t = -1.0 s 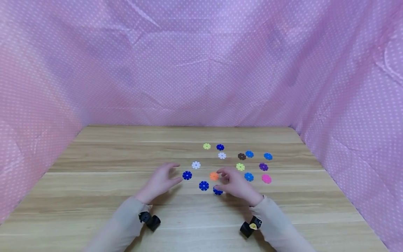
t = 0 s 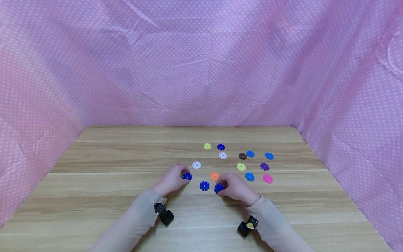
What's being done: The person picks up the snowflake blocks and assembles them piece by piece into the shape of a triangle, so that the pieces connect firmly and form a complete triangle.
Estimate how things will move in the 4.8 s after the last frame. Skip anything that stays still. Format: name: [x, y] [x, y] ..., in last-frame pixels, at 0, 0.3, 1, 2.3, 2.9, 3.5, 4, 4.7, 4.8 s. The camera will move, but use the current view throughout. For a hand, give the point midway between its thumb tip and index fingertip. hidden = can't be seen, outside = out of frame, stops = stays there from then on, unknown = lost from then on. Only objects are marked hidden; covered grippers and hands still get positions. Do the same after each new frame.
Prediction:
dark blue snowflake block: [187, 176] [186, 175] [197, 175] [199, 177] [199, 181] [186, 173] [177, 172] [170, 169] [170, 169]
dark blue snowflake block: [219, 188] [219, 185] [215, 179] [210, 177] [210, 179] [196, 174] [186, 172] [180, 169] [180, 170]
left hand: [188, 179] [188, 179] [196, 178] [202, 180] [202, 184] [190, 176] [178, 175] [171, 172] [171, 173]
right hand: [216, 193] [216, 190] [211, 181] [208, 176] [207, 180] [204, 177] [200, 177] [198, 187] [198, 187]

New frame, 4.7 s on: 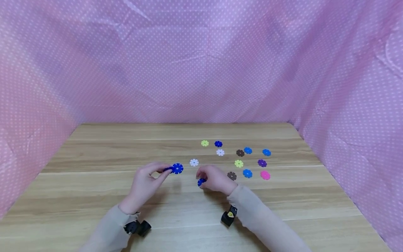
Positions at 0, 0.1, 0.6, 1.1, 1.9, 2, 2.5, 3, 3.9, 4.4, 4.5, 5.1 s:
dark blue snowflake block: [168, 169] [168, 169] [170, 170] [174, 171] [184, 174] [184, 174] [187, 175] [189, 178] [190, 179] [188, 175] [187, 175] [181, 175]
dark blue snowflake block: [178, 168] [178, 169] [180, 170] [183, 171] [194, 175] [194, 176] [196, 175] [198, 178] [200, 178] [196, 175] [195, 175] [190, 174]
dark blue snowflake block: [201, 182] [202, 182] [203, 182] [204, 178] [205, 174] [205, 174] [206, 174] [208, 176] [209, 177] [205, 174] [204, 174] [199, 174]
left hand: [169, 171] [169, 172] [171, 173] [175, 174] [186, 177] [187, 177] [189, 177] [191, 178] [193, 177] [201, 175] [201, 175] [195, 175]
right hand: [196, 185] [196, 185] [199, 188] [200, 183] [202, 175] [202, 175] [203, 173] [205, 176] [205, 178] [203, 174] [203, 175] [212, 167]

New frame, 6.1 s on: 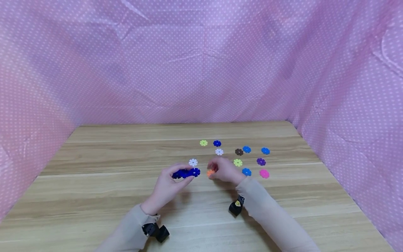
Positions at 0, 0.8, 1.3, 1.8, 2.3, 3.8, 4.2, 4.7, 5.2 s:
dark blue snowflake block: [177, 174] [179, 174] [180, 175] [181, 175] [182, 176] [184, 180] [184, 181] [184, 177] [185, 180]
dark blue snowflake block: [186, 174] [187, 173] [188, 174] [189, 174] [190, 175] [191, 181] [190, 181] [193, 177] [193, 181]
dark blue snowflake block: [195, 172] [197, 172] [198, 173] [198, 173] [199, 174] [199, 180] [200, 180] [201, 175] [202, 179]
orange snowflake block: [211, 172] [206, 175] [208, 173] [208, 172] [208, 174] [207, 180] [208, 180] [210, 175] [211, 178]
left hand: [192, 174] [192, 173] [194, 175] [194, 175] [196, 176] [199, 183] [199, 182] [200, 178] [201, 184]

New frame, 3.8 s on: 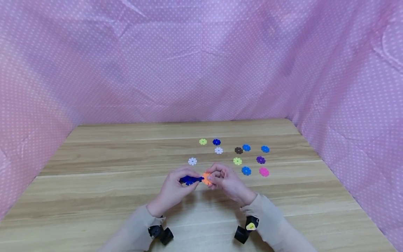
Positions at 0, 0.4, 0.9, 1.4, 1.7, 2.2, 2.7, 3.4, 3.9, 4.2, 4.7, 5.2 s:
brown snowflake block: hidden hidden hidden hidden hidden [230, 174] [230, 173] [231, 172] [223, 173] [218, 174] stops
right hand: [205, 179] [204, 178] [206, 174] [209, 175] [224, 168] [232, 167] [227, 175] [225, 178] [220, 177] [217, 177] stops

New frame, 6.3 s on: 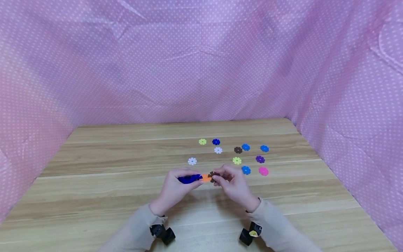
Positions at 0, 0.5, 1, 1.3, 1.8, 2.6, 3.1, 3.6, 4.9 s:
dark blue snowflake block: [182, 180] [181, 178] [180, 176] [181, 175] [187, 158] [183, 157] stops
dark blue snowflake block: [189, 180] [188, 178] [187, 178] [188, 177] [193, 164] [189, 163] stops
dark blue snowflake block: [197, 177] [196, 177] [195, 175] [195, 176] [200, 168] [194, 168] [195, 169] stops
brown snowflake block: [213, 177] [212, 177] [211, 176] [211, 180] [213, 180] [207, 180] [208, 180] [204, 180] [204, 184]
left hand: [201, 180] [200, 180] [199, 177] [197, 175] [187, 158] [189, 162] [188, 161] [185, 161] [184, 158]
right hand: [211, 178] [209, 178] [208, 177] [209, 178] [211, 178] [205, 177] [213, 172] [240, 164] [238, 173]

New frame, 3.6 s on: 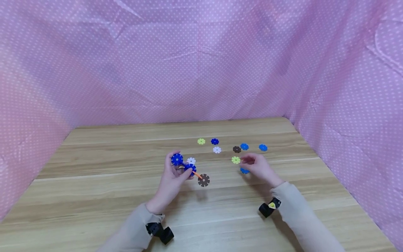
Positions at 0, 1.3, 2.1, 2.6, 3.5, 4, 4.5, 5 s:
dark blue snowflake block: [177, 160] [180, 159] [181, 154] [186, 154] [197, 153] [199, 148] stops
dark blue snowflake block: [183, 165] [186, 165] [185, 161] [188, 162] [197, 162] [200, 156] stops
dark blue snowflake block: [190, 170] [191, 171] [188, 167] [190, 169] [197, 170] [200, 164] stops
brown snowflake block: [203, 180] [203, 184] [195, 183] [194, 186] [197, 189] [201, 182] stops
light blue snowflake block: [244, 170] [240, 167] [210, 180] [206, 183] [206, 189] [210, 183] stops
left hand: [183, 162] [183, 159] [177, 156] [182, 155] [192, 156] [191, 160] [195, 168] [196, 171]
right hand: [239, 163] [237, 173] [208, 184] [203, 187] [203, 192] [207, 186] stops

